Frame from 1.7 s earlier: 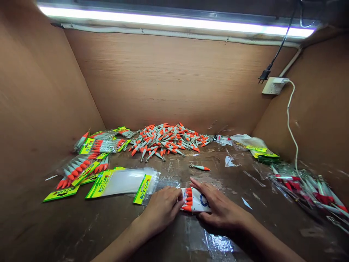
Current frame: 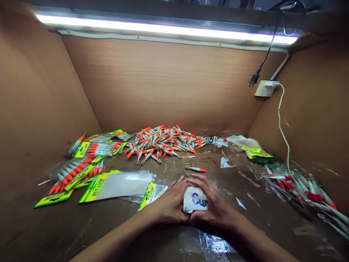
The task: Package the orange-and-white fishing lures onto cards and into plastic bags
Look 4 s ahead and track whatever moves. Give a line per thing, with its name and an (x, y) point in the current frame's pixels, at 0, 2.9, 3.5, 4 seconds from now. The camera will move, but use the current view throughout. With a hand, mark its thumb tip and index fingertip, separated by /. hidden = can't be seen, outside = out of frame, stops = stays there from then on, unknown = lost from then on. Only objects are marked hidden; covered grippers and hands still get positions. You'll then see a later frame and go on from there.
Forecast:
white paper card with blue lettering: (195, 200) (122, 140) (134, 135) (138, 140)
clear plastic bag with yellow header: (161, 196) (147, 145) (153, 146) (154, 150)
left hand: (193, 225)/(195, 182) (153, 142)/(131, 129) (152, 140)/(129, 129) (154, 151)/(134, 138)
right hand: (192, 222)/(189, 183) (206, 191)/(204, 167) (206, 193)/(202, 170) (207, 194)/(201, 172)

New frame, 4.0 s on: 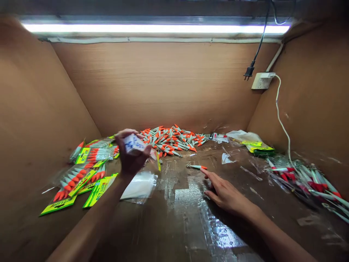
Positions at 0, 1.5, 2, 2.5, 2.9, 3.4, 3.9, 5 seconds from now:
white paper card with blue lettering: (134, 144) (178, 162) stops
clear plastic bag with yellow header: (151, 154) (128, 197) (164, 192) (170, 193) (166, 194) (171, 199) (166, 197) (164, 196)
bunch of orange-and-white lures: hidden (126, 195) (167, 178) (171, 183) (168, 186) (171, 190) (169, 188) (170, 186)
left hand: (152, 154)/(131, 142) (88, 180)/(97, 173) (169, 181)/(174, 171) (176, 184)/(175, 177) (173, 185)/(175, 184) (175, 187)/(170, 190) (174, 187)/(174, 174) (171, 187)/(171, 169)
right hand: (209, 194)/(202, 172) (128, 184)/(130, 187) (180, 164)/(179, 163) (182, 165)/(180, 166) (177, 177)/(174, 174) (177, 181)/(178, 182) (180, 173)/(178, 175) (186, 176)/(183, 177)

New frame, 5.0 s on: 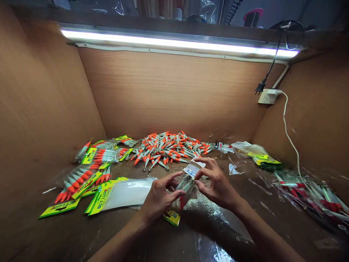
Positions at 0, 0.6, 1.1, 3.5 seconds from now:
clear plastic bag with yellow header: (179, 201) (174, 207) (173, 213) (169, 197)
bunch of orange-and-white lures: (184, 191) (188, 192) (194, 188) (194, 188)
orange-and-white fishing lure: hidden (199, 174) (189, 191) (201, 208)
left hand: (184, 192)/(183, 173) (178, 186)/(177, 171) (189, 192)/(192, 188) (201, 214)/(203, 215)
right hand: (200, 181)/(197, 181) (210, 164)/(209, 166) (197, 175)/(197, 177) unknown

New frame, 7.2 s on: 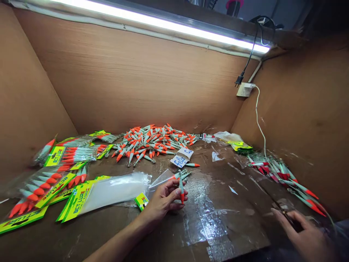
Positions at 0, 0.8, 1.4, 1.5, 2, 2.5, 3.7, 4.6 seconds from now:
clear plastic bag with yellow header: (155, 189) (155, 189) (151, 193) (143, 193) (141, 191) (125, 196) (155, 208) (167, 199)
orange-and-white fishing lure: (182, 191) (177, 181) (200, 158) (201, 158) (205, 152) (194, 166) (194, 180) (177, 193)
black needle-nose pliers: (284, 213) (275, 199) stops
left hand: (182, 188)/(183, 185) (178, 184)/(180, 182) (159, 179)/(158, 179) (151, 181)/(149, 179) (166, 154)/(172, 154) (133, 187)/(130, 177) (165, 197)/(163, 189) (169, 202)/(166, 202)
right hand: (274, 213)/(283, 218) (179, 188)/(175, 187) (203, 162)/(199, 159) (205, 161)/(200, 158) (209, 156)/(205, 154) (200, 170)/(196, 169) (196, 181)/(193, 178) (189, 194)/(186, 187)

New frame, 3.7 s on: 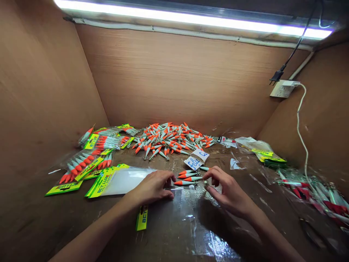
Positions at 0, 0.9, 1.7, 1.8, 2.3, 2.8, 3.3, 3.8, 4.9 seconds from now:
clear plastic bag with yellow header: (164, 204) (176, 198) (177, 200) (177, 200) (178, 202) (176, 202) (178, 203) (177, 204) (179, 202)
orange-and-white fishing lure: (206, 185) (186, 194) (183, 197) (184, 196) (183, 200) (181, 203) (179, 208) (175, 208) (175, 213)
left hand: (174, 196)/(173, 187) (178, 201)/(174, 200) (175, 203)/(173, 195) (176, 203)/(173, 195) (178, 199)/(176, 195) (179, 194)/(178, 197) (179, 199)/(177, 199) (178, 200)/(177, 197) (178, 205)/(176, 198)
right hand: (209, 186)/(205, 182) (199, 198)/(197, 190) (197, 197)/(194, 193) (199, 196)/(195, 192) (193, 201)/(192, 198) (193, 198)/(189, 197) (191, 206)/(188, 208) (190, 210)/(184, 205) (197, 186)/(195, 179)

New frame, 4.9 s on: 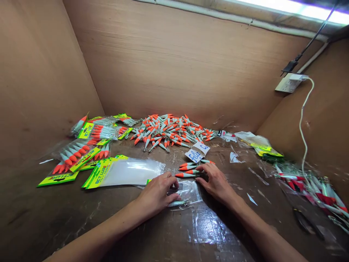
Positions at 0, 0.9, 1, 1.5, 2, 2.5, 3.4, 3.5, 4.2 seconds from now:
orange-and-white fishing lure: (186, 175) (204, 166) (207, 168) (194, 188) (185, 191) (180, 194) stops
orange-and-white fishing lure: (206, 162) (206, 162) (206, 162) (206, 162) (206, 162) (207, 161) (225, 166) (224, 165) (227, 183)
left hand: (179, 196)/(178, 190) (178, 191)/(177, 192) (178, 191)/(177, 191) (180, 190)/(178, 191) stops
right hand: (198, 178)/(196, 172) (217, 172)/(215, 169) (222, 174)/(220, 171) (211, 188)/(209, 185) (193, 188)/(193, 190) (212, 165)/(208, 160) (231, 170)/(222, 161) (231, 167)/(222, 158) (237, 186)/(226, 170)

